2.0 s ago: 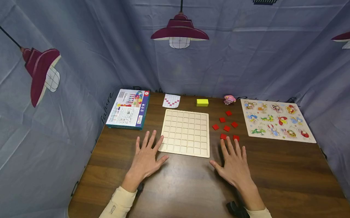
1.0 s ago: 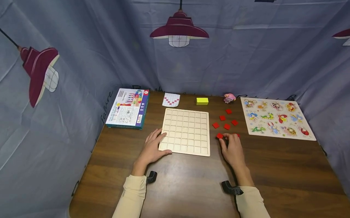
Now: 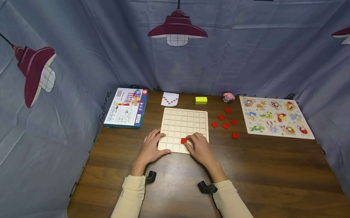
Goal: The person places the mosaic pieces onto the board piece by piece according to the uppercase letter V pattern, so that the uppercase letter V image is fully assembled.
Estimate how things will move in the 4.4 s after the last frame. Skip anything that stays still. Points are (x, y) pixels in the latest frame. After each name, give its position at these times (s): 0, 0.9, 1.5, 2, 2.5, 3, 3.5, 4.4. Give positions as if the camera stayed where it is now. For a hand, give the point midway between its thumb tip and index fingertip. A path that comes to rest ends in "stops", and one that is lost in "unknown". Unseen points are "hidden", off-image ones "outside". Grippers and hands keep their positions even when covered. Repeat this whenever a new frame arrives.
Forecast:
red square mosaic tile: (235, 136) (235, 135) (236, 135) (234, 136) (227, 133) (207, 132) (180, 135) (177, 134)
right hand: (189, 142) (237, 136) (242, 137) (241, 137) (234, 135) (213, 135) (187, 136) (182, 134)

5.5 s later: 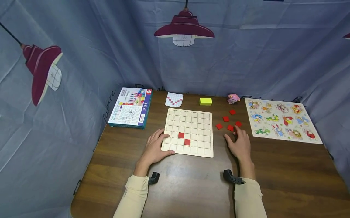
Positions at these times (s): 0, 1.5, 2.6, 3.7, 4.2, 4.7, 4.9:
red square mosaic tile: (230, 128) (227, 134) (188, 129) (175, 128) stops
right hand: (235, 131) (233, 136) (192, 131) (180, 128) (181, 128) (222, 127) (226, 128)

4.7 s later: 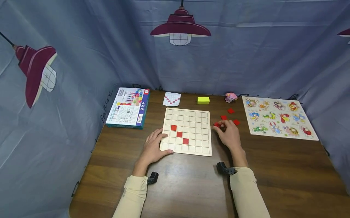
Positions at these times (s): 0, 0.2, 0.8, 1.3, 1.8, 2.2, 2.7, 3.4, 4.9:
red square mosaic tile: (216, 124) (217, 125) (218, 127) (218, 127) (216, 127) (207, 125) (179, 121) (168, 121) (168, 122)
right hand: (219, 126) (223, 126) (225, 128) (224, 129) (223, 128) (213, 127) (185, 122) (173, 122) (232, 123)

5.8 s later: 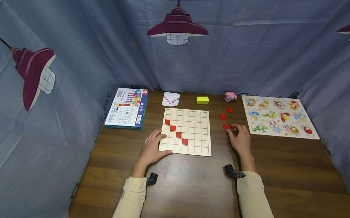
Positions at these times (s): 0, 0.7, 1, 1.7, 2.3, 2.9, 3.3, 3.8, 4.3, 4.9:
red square mosaic tile: (227, 127) (227, 128) (227, 128) (222, 128) (209, 131) (195, 135) (192, 135) stops
right hand: (234, 128) (234, 129) (233, 129) (228, 130) (215, 133) (200, 136) (196, 136) (196, 136) (196, 136) (216, 127)

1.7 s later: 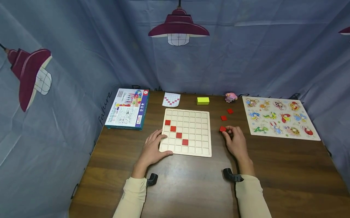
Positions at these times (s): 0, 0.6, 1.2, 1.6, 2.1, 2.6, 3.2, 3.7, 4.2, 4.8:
red square mosaic tile: (223, 129) (210, 132) (196, 136) (192, 136) stops
right hand: (229, 131) (215, 134) (201, 137) (197, 137) (197, 137) (197, 137) (216, 128) (229, 119) (229, 120) (229, 125)

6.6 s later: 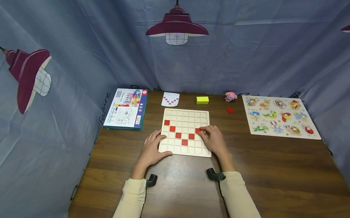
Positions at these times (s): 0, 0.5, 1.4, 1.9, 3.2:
red square mosaic tile: (230, 110) (230, 110) (230, 112) (226, 116) (206, 125)
right hand: (203, 132) (224, 122) (236, 112) (231, 117) (212, 126)

